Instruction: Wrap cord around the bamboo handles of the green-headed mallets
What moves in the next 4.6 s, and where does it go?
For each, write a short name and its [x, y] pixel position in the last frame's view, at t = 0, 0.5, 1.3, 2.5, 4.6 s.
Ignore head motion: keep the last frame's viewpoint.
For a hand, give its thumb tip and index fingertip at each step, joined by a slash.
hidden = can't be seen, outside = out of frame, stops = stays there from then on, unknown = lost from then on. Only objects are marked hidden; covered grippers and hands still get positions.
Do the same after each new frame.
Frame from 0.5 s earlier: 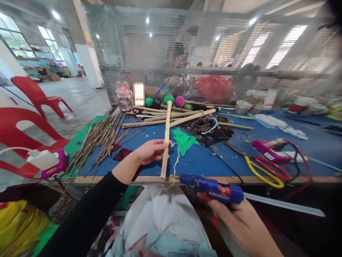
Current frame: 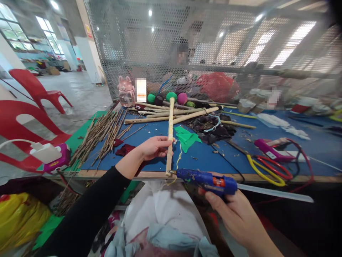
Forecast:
blue hot glue gun: [209, 183] [213, 186] [211, 185] [211, 196] hidden
right hand: [207, 192]/[200, 191] [210, 195]/[206, 198] [209, 193]/[201, 183] [208, 203]/[205, 185] unknown

